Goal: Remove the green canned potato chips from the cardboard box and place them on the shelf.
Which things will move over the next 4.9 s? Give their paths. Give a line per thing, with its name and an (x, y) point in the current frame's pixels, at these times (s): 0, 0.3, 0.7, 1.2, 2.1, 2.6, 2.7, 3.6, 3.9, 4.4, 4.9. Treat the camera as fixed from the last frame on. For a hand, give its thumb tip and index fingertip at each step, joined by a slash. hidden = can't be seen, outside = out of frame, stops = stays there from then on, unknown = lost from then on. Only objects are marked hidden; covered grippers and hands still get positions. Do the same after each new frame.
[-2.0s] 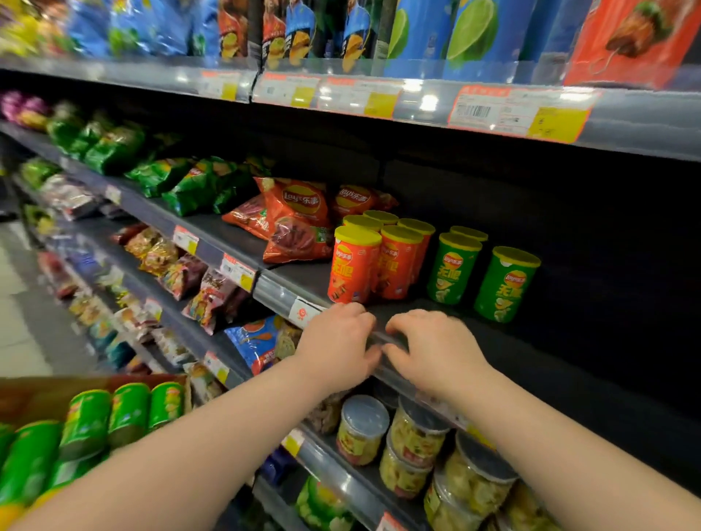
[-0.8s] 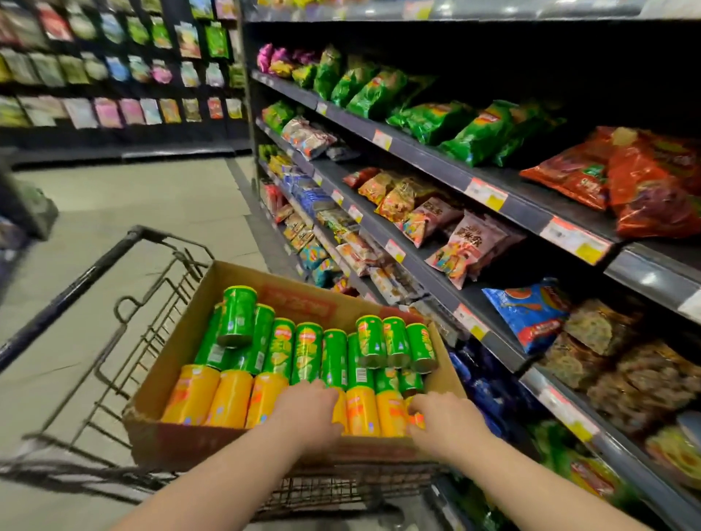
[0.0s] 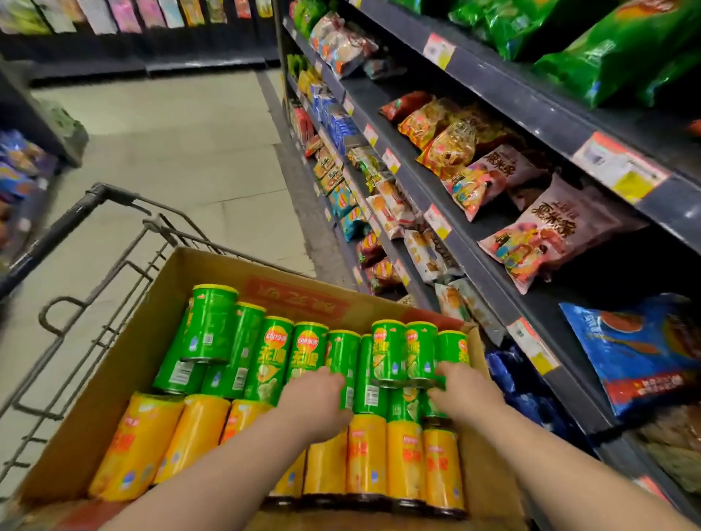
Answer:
green Lay's chip can: (389, 353) (389, 353) (388, 353) (368, 365) (374, 447) outside outside hidden hidden hidden hidden
green Lay's chip can: (421, 354) (421, 354) (420, 353) (409, 360) (451, 460) outside outside hidden hidden hidden hidden
left hand: (352, 406)/(341, 378) (384, 380)/(368, 348) (399, 367)/(371, 352) (383, 380)/(356, 366) (395, 485)/(346, 412) outside/(490, 503) outside/(543, 528) unknown
right hand: (430, 385)/(434, 367) (423, 359)/(437, 342) (409, 356)/(435, 343) (399, 367)/(422, 350) (436, 477)/(483, 437) outside outside unknown

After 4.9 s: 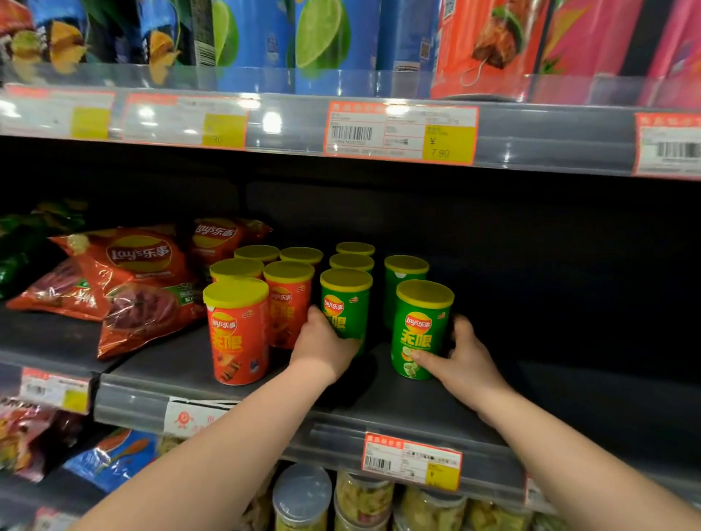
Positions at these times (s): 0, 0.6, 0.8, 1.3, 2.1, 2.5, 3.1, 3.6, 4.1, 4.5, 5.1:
green Lay's chip can: (419, 330) (405, 317) stops
left hand: (356, 340)/(319, 307) (352, 372)/(329, 363) (353, 376)/(335, 353) (357, 378)/(341, 343) (343, 373)/(325, 370) (310, 447)/(289, 440) outside unknown
right hand: (409, 352)/(436, 316) (399, 336)/(416, 308) (397, 337)/(418, 311) (397, 335)/(414, 311) (401, 364)/(419, 326) (330, 423)/(320, 380) outside outside outside outside outside

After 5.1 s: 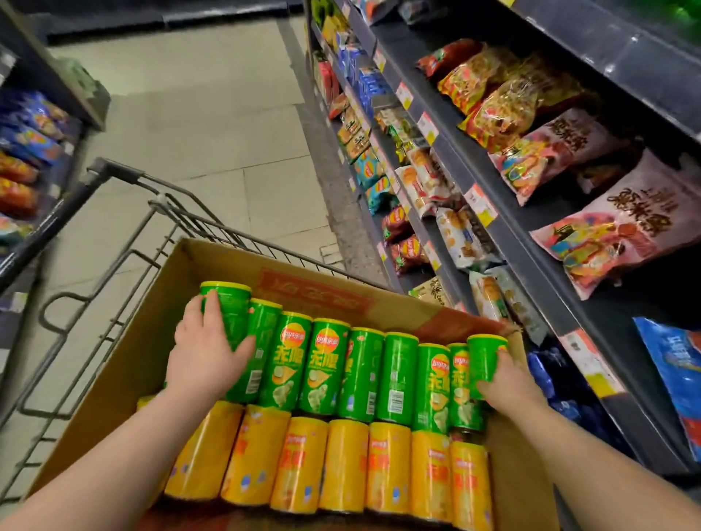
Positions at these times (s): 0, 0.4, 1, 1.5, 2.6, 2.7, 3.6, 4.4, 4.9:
green Lay's chip can: (486, 366) (484, 369) (456, 399) (519, 517) hidden hidden hidden hidden hidden
green Lay's chip can: (223, 321) (222, 324) (257, 362) (346, 449) hidden hidden hidden hidden hidden
left hand: (252, 335)/(206, 290) (241, 328)/(195, 288) (284, 372)/(233, 332) (376, 489)/(332, 384) unknown
right hand: (478, 382)/(498, 354) (472, 376)/(500, 356) (433, 411)/(466, 384) outside/(561, 488) unknown

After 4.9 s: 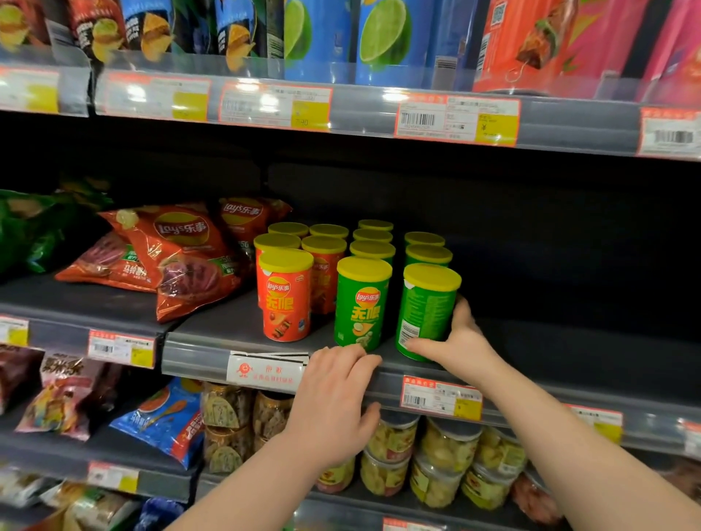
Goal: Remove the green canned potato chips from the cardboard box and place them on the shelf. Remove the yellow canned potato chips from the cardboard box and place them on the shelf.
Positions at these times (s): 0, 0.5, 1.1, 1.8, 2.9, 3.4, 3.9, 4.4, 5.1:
left hand: (379, 404)/(376, 360) (378, 406)/(375, 364) (378, 410)/(373, 370) (374, 434)/(365, 387) outside unknown
right hand: (407, 342)/(444, 290) (408, 342)/(445, 299) (412, 343)/(438, 311) (413, 378)/(415, 341) outside outside unknown

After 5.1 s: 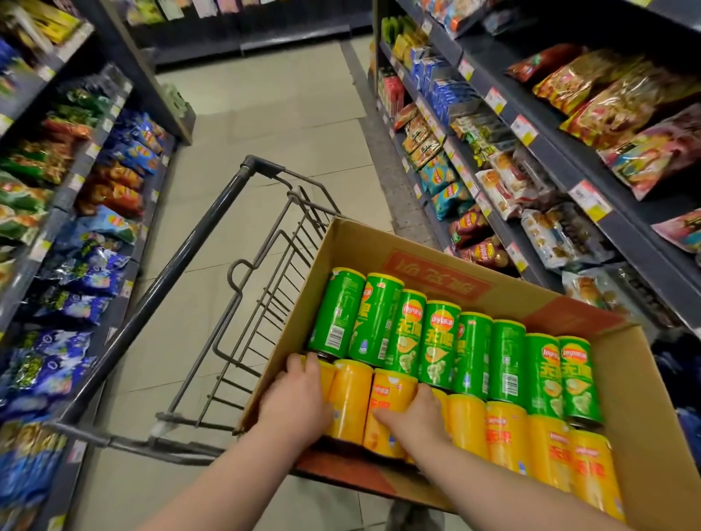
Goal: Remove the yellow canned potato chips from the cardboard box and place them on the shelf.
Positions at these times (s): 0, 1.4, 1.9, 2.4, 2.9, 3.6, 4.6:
yellow Lay's chip can: (315, 385) (371, 431) outside hidden hidden hidden hidden
yellow Lay's chip can: (389, 413) (463, 446) outside hidden hidden hidden hidden
left hand: (330, 397)/(311, 348) (395, 425)/(350, 342) outside/(491, 437) unknown
right hand: (374, 406)/(412, 386) (436, 449)/(498, 388) outside unknown

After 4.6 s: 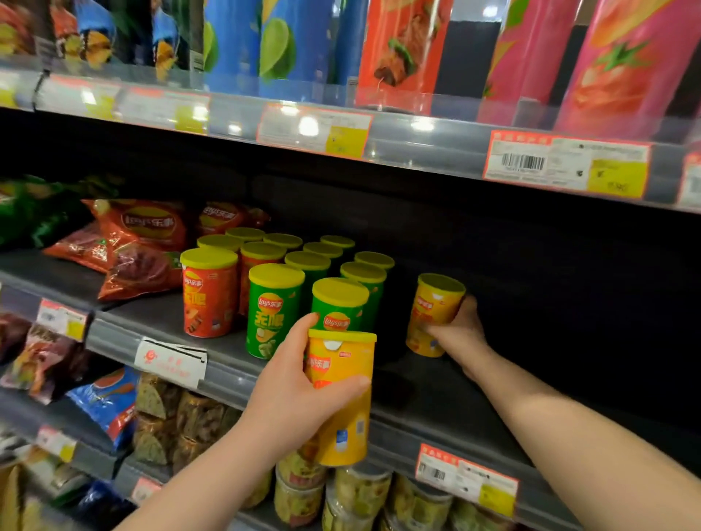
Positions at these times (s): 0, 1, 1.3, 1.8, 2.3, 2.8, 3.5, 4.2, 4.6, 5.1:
yellow Lay's chip can: (340, 396) (427, 356) (471, 343) (478, 317) (470, 312) (470, 313) (470, 313) (470, 313) (470, 313) hidden
yellow Lay's chip can: (434, 315) (426, 299) (426, 299) (426, 299) (426, 299) (426, 299) (426, 299) (426, 299) (426, 299) hidden
left hand: (370, 384)/(322, 304) (455, 351)/(392, 268) (483, 359)/(423, 274) (433, 402)/(406, 398) (431, 403)/(404, 406) (434, 399)/(406, 402) (404, 509)/(392, 468) outside outside outside
right hand: (414, 321)/(447, 296) (456, 383)/(420, 325) (452, 374)/(463, 320) (463, 338)/(488, 308) (461, 336)/(476, 308) (468, 369)/(473, 345) (423, 497)/(432, 465) outside outside outside

